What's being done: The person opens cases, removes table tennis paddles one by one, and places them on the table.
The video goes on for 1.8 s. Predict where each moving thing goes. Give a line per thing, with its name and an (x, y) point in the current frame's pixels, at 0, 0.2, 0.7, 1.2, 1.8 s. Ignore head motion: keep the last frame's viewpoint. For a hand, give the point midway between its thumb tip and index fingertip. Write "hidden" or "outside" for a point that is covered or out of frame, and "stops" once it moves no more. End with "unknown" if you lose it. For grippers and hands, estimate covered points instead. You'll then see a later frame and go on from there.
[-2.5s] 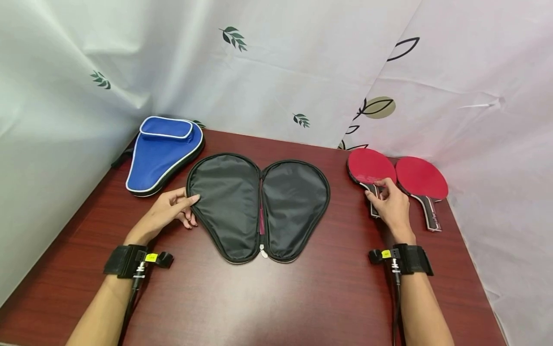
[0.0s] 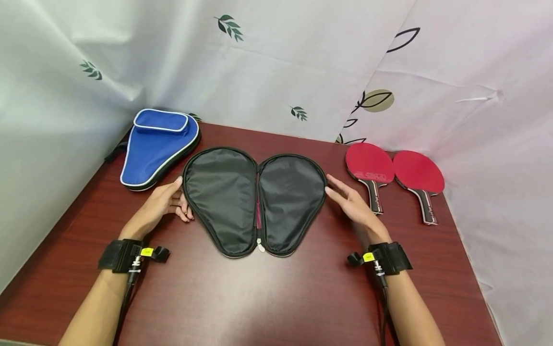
maroon paddle case with black lining: (257, 200) (256, 201) (265, 198) (282, 199) (292, 205)
left hand: (184, 191) (182, 189) (203, 166) (266, 163) (321, 194)

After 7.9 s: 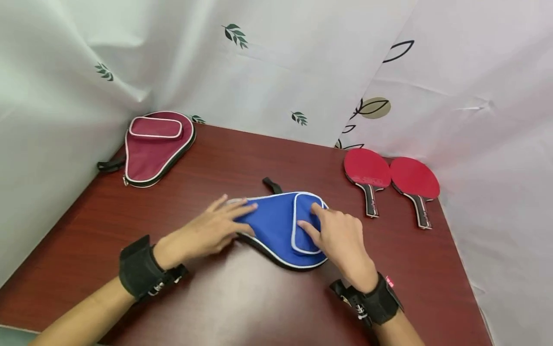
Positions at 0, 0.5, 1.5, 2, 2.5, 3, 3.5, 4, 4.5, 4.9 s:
blue paddle case: (283, 227) (275, 198) (278, 193) stops
left hand: (246, 238) (264, 175) (279, 203) (280, 181) (287, 176) (286, 173) (284, 174) (284, 173) (281, 172) (280, 172)
right hand: (307, 222) (273, 232) (314, 230) stops

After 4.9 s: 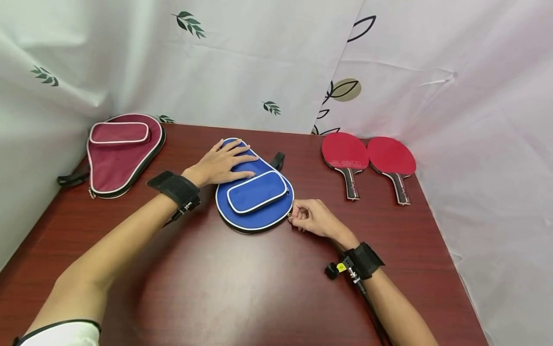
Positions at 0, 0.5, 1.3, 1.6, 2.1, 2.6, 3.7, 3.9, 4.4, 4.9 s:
left hand: (254, 167) (255, 168) (251, 172) (249, 173) (248, 174) (245, 178) stops

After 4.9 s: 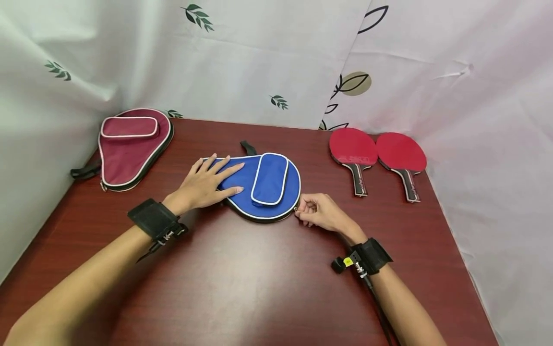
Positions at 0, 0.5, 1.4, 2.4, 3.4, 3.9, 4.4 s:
blue paddle case: (255, 182) (254, 183) (254, 183) (256, 185) (254, 192) stops
left hand: (240, 177) (240, 179) (242, 185) (245, 186) (279, 182) (279, 180) (278, 178)

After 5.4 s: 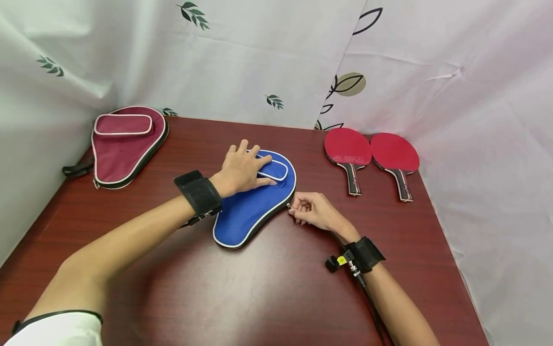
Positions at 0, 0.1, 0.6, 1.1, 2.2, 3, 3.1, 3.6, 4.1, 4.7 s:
blue paddle case: (255, 194) (255, 194) (259, 193) (262, 192) (261, 189) (261, 181) stops
left hand: (273, 170) (274, 169) (275, 166) (264, 194) unknown
right hand: (294, 216) (294, 216) (294, 215) (295, 215) (294, 217) (290, 226) (288, 232) (286, 239) (278, 244) (260, 248)

